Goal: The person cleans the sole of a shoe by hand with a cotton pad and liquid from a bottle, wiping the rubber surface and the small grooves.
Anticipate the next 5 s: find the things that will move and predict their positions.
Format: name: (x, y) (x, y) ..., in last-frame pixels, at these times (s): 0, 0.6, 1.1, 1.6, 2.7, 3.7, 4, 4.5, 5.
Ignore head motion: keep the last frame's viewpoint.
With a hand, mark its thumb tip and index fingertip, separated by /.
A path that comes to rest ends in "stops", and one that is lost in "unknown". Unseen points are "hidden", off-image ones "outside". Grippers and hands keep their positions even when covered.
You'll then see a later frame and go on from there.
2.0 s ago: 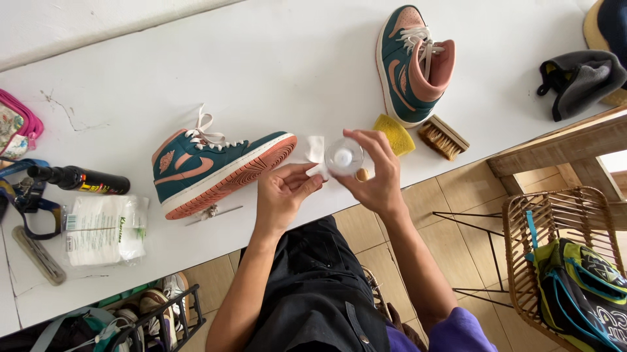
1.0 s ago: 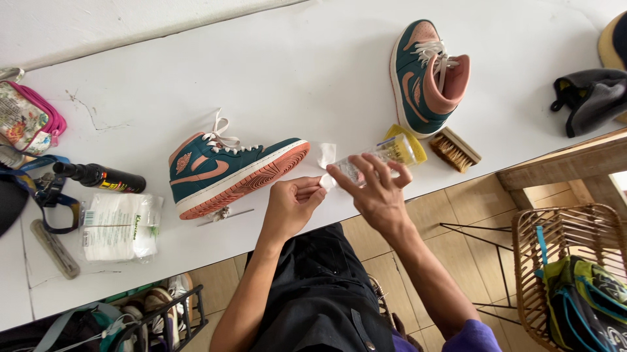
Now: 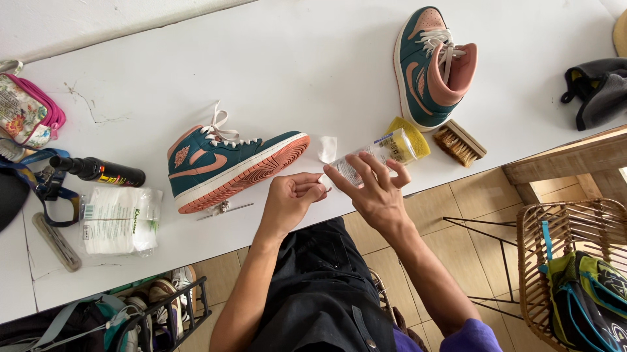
clear plastic bottle: (372, 158) (365, 162) (363, 152) stops
gold bottle cap: (374, 177) (374, 177) (374, 177) (374, 177) (368, 141) (377, 138) stops
white cotton pad: (324, 182) (319, 185) (335, 188) (336, 183) (336, 187) (274, 203) (249, 213) (238, 203) (248, 213)
left hand: (322, 188)/(326, 177) (328, 189)/(327, 181) (340, 193)/(336, 175) (337, 186)/(334, 178) (334, 186)/(335, 178) (282, 211)/(275, 195) (250, 218)/(242, 208) (232, 208)/(226, 196) (248, 214)/(246, 204)
right hand: (362, 181)/(331, 172) (349, 177)/(335, 164) (342, 165)/(374, 126) (348, 186)/(383, 145) (357, 144)/(368, 137) (281, 201)/(279, 189) (250, 221)/(262, 222) (242, 220)/(256, 220) (289, 212)/(271, 194)

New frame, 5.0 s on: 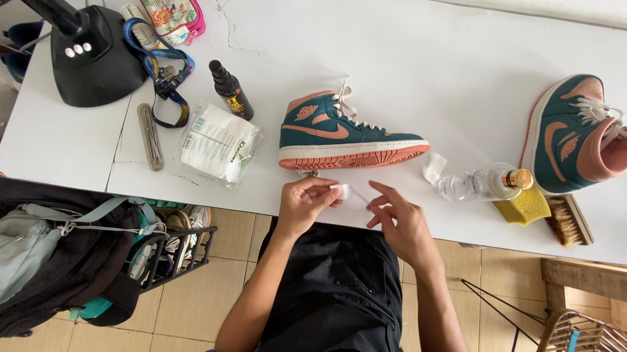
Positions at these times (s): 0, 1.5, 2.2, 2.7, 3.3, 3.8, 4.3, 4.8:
teal and pink sneaker: (345, 139) (345, 139) (344, 135) (345, 145) (344, 157) (338, 162) stops
white cotton pad: (339, 192) hidden hidden (439, 128) (387, 144) (334, 160) (328, 163) (331, 153)
left hand: (340, 193)/(339, 183) (333, 206)/(333, 199) (291, 167)/(307, 150) (283, 170)/(302, 161) (330, 189)/(315, 129) (319, 194)/(310, 138) stops
right hand: (377, 210)/(369, 185) (333, 202)/(329, 200) (434, 141)/(439, 134) (440, 133)/(443, 126) (415, 135)/(418, 128) (350, 167)/(337, 165) (349, 166)/(334, 167) (347, 156)/(332, 157)

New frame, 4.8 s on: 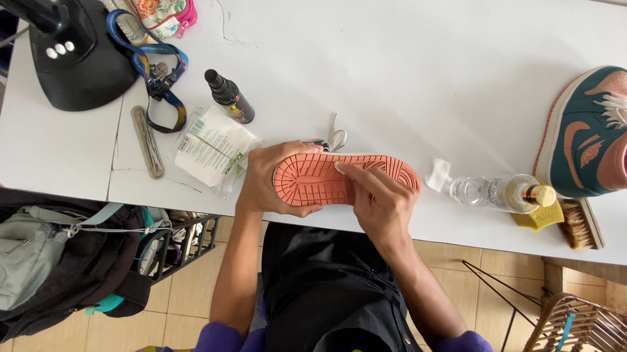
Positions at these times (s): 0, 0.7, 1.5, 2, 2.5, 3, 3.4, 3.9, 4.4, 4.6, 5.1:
white cotton pad: (339, 167) (334, 176) (337, 161) (348, 166) (331, 160) (332, 162) (327, 165) (352, 174) (316, 174) (308, 183) (358, 193)
left hand: (326, 208)/(316, 154) (322, 205)/(313, 152) (323, 205)/(314, 153) (324, 209)/(316, 154) (325, 211)/(318, 155) (325, 213)/(318, 157) (325, 214)/(322, 158) (326, 215)/(322, 159) (328, 217)/(324, 161) (332, 216)/(325, 161) (329, 220)/(324, 166)
right hand: (356, 170)/(341, 171) (354, 181)/(336, 184) (358, 165)/(340, 166) (376, 159)/(353, 168) (359, 156)/(335, 163) (352, 160)/(336, 167) (345, 172)/(329, 174) (379, 172)/(356, 177) (341, 172)/(318, 176) (329, 181)/(313, 184) (371, 193)/(360, 191)

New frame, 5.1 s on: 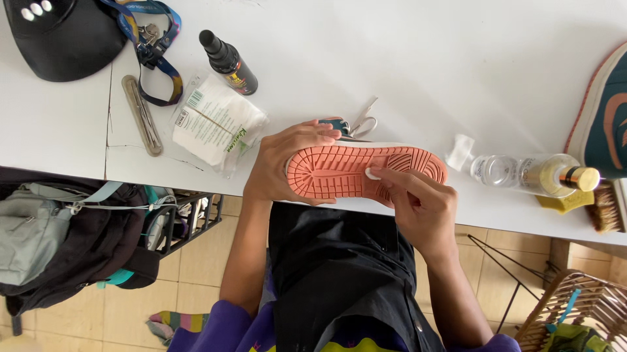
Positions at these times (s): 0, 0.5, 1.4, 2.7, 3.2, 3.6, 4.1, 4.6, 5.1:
teal and pink sneaker: (364, 171) (379, 162) (368, 173) (361, 171) (358, 166) (362, 163) (373, 159) (380, 158) (388, 160)
white cotton pad: (372, 173) (341, 178) (450, 246) (310, 197) (319, 206) (332, 200) (346, 199) hidden hidden
left hand: (341, 203)/(336, 144) (355, 191)/(342, 130) (306, 202)/(286, 129) (347, 201)/(327, 152) (339, 200)/(318, 142) (344, 196)/(322, 140) (357, 192)/(326, 142) (367, 198)/(328, 146) (374, 200)/(340, 153)
right hand: (387, 173)/(375, 172) (369, 185)/(345, 182) (451, 240)/(455, 244) (339, 197)/(313, 202) (353, 206)/(324, 204) (364, 201)/(335, 198) (369, 203)/(346, 201) (405, 179)/(388, 178) (382, 200)/(363, 199)

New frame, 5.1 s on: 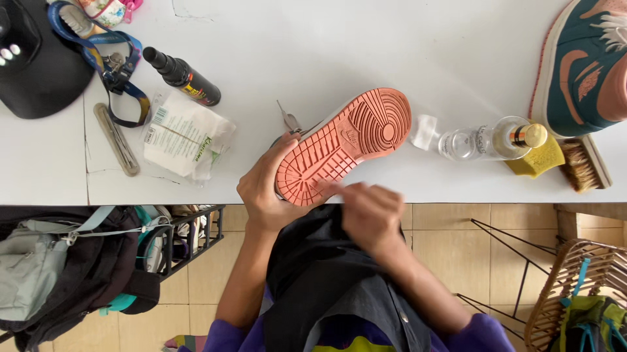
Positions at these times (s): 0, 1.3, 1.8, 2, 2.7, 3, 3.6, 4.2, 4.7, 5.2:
teal and pink sneaker: (343, 145) (346, 145) (350, 143) (351, 140) (340, 268) (335, 269) (339, 269) (342, 266) stops
white cotton pad: hidden hidden hidden (315, 200) (389, 214) (380, 235) (378, 200) (382, 203) (380, 193) (377, 193)
left hand: (337, 186)/(294, 144) (331, 178)/(299, 143) (342, 181)/(305, 140) (344, 196)/(309, 137) (290, 271)/(352, 203) (335, 168)/(377, 193) (377, 216)/(392, 191) (379, 205)/(376, 196) (377, 203)/(381, 187) (374, 200)/(375, 187)
right hand: (347, 185)/(327, 187) (339, 188)/(325, 192) (355, 170)/(345, 181) (327, 196)/(317, 207) (392, 211)/(391, 211) (384, 236)/(379, 231) (388, 197)/(387, 192) (383, 201)/(388, 193) (395, 193)/(387, 195) (388, 193)/(383, 194)

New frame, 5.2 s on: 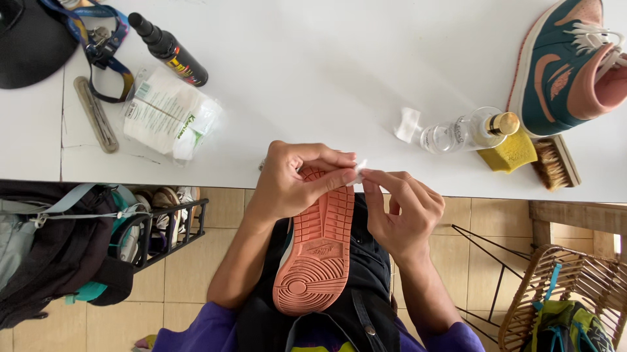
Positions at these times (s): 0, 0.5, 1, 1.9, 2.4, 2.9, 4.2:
teal and pink sneaker: (317, 240) (316, 240) (329, 239) (342, 237) (344, 238) (341, 238) (334, 240)
white cotton pad: (358, 172) (360, 185) (331, 218) (342, 215) (341, 215) (333, 216) (330, 199)
left hand: (354, 177)/(356, 165) (352, 186)/(358, 174) (347, 155)/(378, 178) (362, 159)/(390, 173) (359, 155)/(386, 175) (347, 148)/(386, 169) (317, 160)/(376, 173)
right hand: (369, 174)/(364, 174) (358, 180)/(358, 181) (348, 219)/(333, 221) (363, 215)/(344, 213) (360, 215)/(345, 211) (365, 220)/(336, 215) (358, 198)/(330, 199)

